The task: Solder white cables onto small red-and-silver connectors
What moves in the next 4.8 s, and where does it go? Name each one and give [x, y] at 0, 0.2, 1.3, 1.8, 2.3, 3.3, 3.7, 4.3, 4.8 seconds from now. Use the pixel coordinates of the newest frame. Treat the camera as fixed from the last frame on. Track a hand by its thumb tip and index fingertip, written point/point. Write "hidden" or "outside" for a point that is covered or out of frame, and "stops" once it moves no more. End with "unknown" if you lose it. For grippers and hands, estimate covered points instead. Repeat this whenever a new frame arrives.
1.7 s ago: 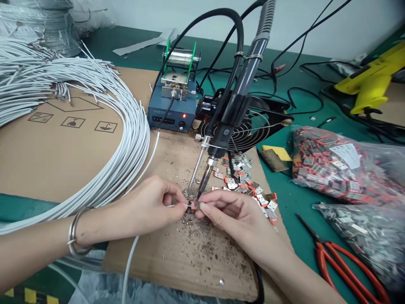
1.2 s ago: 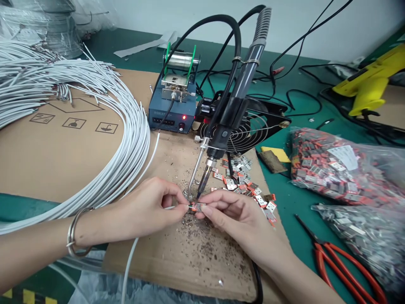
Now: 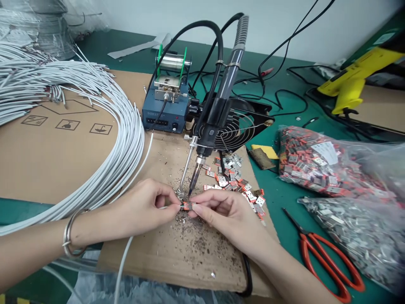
white cable: [125, 253] [133, 262] hidden hidden hidden hidden hidden hidden hidden
small red-and-silver connector: [188, 206] [195, 212] hidden hidden hidden hidden hidden hidden hidden
white cable: hidden hidden hidden [87, 212] outside outside outside outside outside
left hand: [176, 206]/[179, 215] [184, 218]/[182, 224] [92, 210]/[90, 213] [73, 219]/[84, 218] unknown
right hand: [191, 208]/[189, 204] [196, 217]/[195, 214] unknown

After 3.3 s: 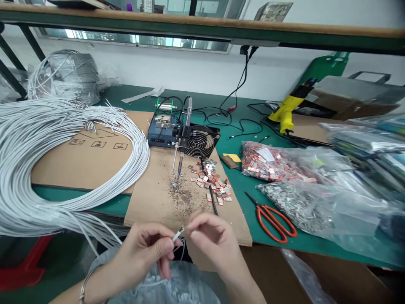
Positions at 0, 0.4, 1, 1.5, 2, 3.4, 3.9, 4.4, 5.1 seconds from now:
white cable: [177, 236] [175, 241] [173, 232] [174, 233] [169, 242] [164, 230] [165, 211] [148, 201] [152, 201]
small red-and-silver connector: hidden hidden hidden hidden hidden hidden [217, 193] [181, 179] [182, 178]
left hand: [178, 242]/[177, 253] [167, 242]/[178, 250] [175, 234]/[176, 250] [175, 238]/[179, 248] [171, 239]/[172, 258] [167, 230]/[164, 237] [170, 209]/[166, 212] [176, 180]/[174, 182] [177, 183]/[175, 185]
right hand: [192, 226]/[194, 232] [179, 235]/[179, 243] [178, 232]/[176, 243] [176, 227]/[180, 239] [177, 236]/[179, 237] [209, 202]/[208, 207] [208, 196]/[211, 197] [179, 180]/[181, 181] [180, 178]/[181, 181]

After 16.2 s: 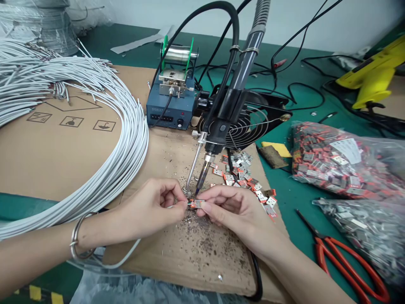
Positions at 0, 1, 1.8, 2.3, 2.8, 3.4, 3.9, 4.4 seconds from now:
white cable: [134, 248] [134, 248] [133, 251] [199, 278] outside hidden hidden hidden
small red-and-silver connector: [196, 203] [197, 204] [193, 205] [218, 276] outside hidden hidden hidden
white cable: hidden hidden hidden hidden hidden hidden [72, 213] outside
left hand: [185, 208]/[185, 212] [186, 209]/[186, 214] [183, 208]/[182, 214] [204, 296]/[187, 291] outside outside/[143, 294] [68, 218]/[81, 213] unknown
right hand: [198, 205]/[197, 200] [198, 204]/[196, 200] [194, 207]/[194, 204] [218, 276]/[221, 282] outside unknown

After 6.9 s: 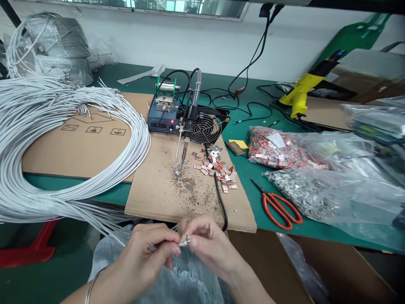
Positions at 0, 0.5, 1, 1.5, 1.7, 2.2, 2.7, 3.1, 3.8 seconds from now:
white cable: [184, 243] [181, 237] [181, 239] [181, 239] [180, 233] [182, 228] [168, 206] [154, 212] [148, 194]
small red-and-silver connector: hidden hidden hidden hidden hidden hidden hidden [204, 166] [185, 168]
left hand: [178, 242]/[181, 257] [179, 241]/[180, 250] [181, 244]/[179, 252] [184, 240]/[176, 247] [183, 238]/[175, 245] [186, 232]/[178, 242] [172, 210]/[170, 212] [171, 189]/[169, 189] [178, 172]/[179, 173]
right hand: [187, 239]/[183, 244] [183, 232]/[187, 241] [183, 234]/[187, 239] [220, 209]/[226, 227] [201, 218]/[203, 220] [184, 223]/[192, 234] [214, 176]/[211, 178] [206, 169]/[206, 174] [184, 167]/[184, 168]

